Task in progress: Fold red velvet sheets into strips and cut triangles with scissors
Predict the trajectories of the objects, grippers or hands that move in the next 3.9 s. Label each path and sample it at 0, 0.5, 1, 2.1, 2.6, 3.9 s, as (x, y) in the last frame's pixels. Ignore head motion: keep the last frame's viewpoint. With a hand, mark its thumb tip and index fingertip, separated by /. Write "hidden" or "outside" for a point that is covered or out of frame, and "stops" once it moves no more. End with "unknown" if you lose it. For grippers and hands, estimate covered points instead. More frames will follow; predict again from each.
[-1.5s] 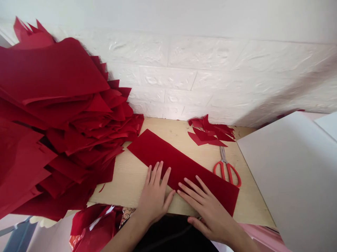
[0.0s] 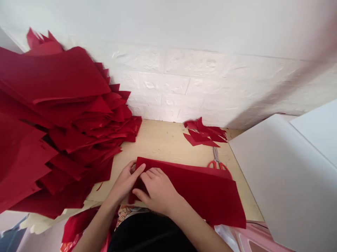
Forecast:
red velvet sheet: (187, 193) (179, 185) (173, 183) stops
left hand: (147, 163)/(144, 162) (135, 158)/(129, 151) (133, 156)/(125, 151) (125, 164)/(120, 166) (124, 166)/(118, 172) (116, 174)/(134, 157)
right hand: (134, 190)/(139, 179) (236, 190)/(238, 191) (228, 184)/(228, 193) (227, 182)/(227, 193) stops

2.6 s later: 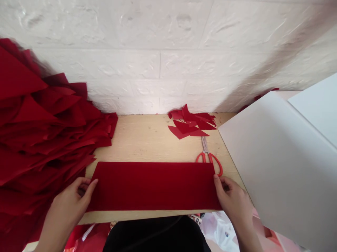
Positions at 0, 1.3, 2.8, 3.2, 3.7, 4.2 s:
left hand: (95, 180)/(90, 187) (89, 189)/(107, 166) (110, 186)/(107, 164) (111, 186)/(106, 164) (111, 185)/(102, 163) (113, 189)/(101, 165)
right hand: (215, 175)/(215, 186) (214, 175)/(215, 185) (169, 178)/(168, 157) (190, 173)/(193, 154) stops

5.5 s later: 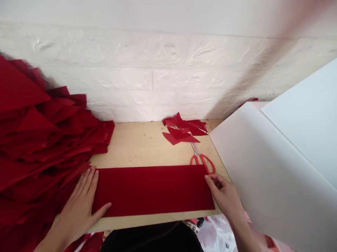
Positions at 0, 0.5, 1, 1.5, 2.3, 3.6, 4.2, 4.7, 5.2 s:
red velvet sheet: (153, 190) (154, 189) (153, 188) (155, 188) (141, 188) (151, 188) (141, 188) (141, 188) (139, 185)
left hand: (108, 199)/(98, 172) (108, 197)/(100, 170) (105, 195)/(97, 170) (81, 202)/(78, 196) (77, 197)/(71, 201) (128, 192)/(140, 187) (58, 206)/(75, 190) (76, 225)/(87, 210) (112, 194)/(117, 195)
right hand: (205, 174)/(205, 179) (206, 172)/(208, 176) (205, 173)/(209, 174) (203, 173)/(208, 174) (189, 169)/(193, 169) (198, 183)/(198, 175) (211, 187)/(199, 177) (194, 199)/(191, 188) (154, 213)/(156, 189)

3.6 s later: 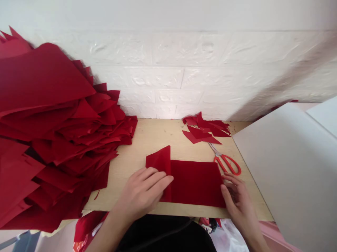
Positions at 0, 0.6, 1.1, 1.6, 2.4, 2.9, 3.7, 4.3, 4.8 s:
red velvet sheet: (176, 182) (167, 181) (167, 181) (164, 178) (167, 177) (170, 179) (165, 180) stops
left hand: (161, 181)/(172, 178) (100, 184)/(112, 173) (113, 203)/(120, 192) (141, 182)/(144, 184) (111, 187)/(125, 181) unknown
right hand: (223, 185)/(223, 177) (238, 191)/(224, 179) (219, 200)/(217, 189) (179, 206)/(180, 184) (203, 191)/(196, 190) (222, 181)/(223, 178) (216, 181)/(220, 190) (221, 179)/(218, 184) (218, 180)/(219, 185)

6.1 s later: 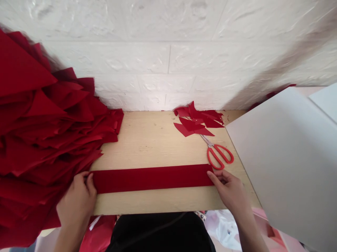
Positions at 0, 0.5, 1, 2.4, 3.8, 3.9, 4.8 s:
left hand: (89, 174)/(86, 176) (91, 172)/(88, 175) (91, 173)/(89, 171) (101, 182)/(96, 173) (172, 173)/(169, 160) (161, 172)/(161, 154) (127, 166)/(126, 164)
right hand: (207, 171)/(210, 179) (206, 169)/(212, 179) (207, 168)/(218, 171) (116, 193)/(121, 167) (190, 177)/(192, 157) (191, 177)/(193, 157) (191, 177)/(189, 157)

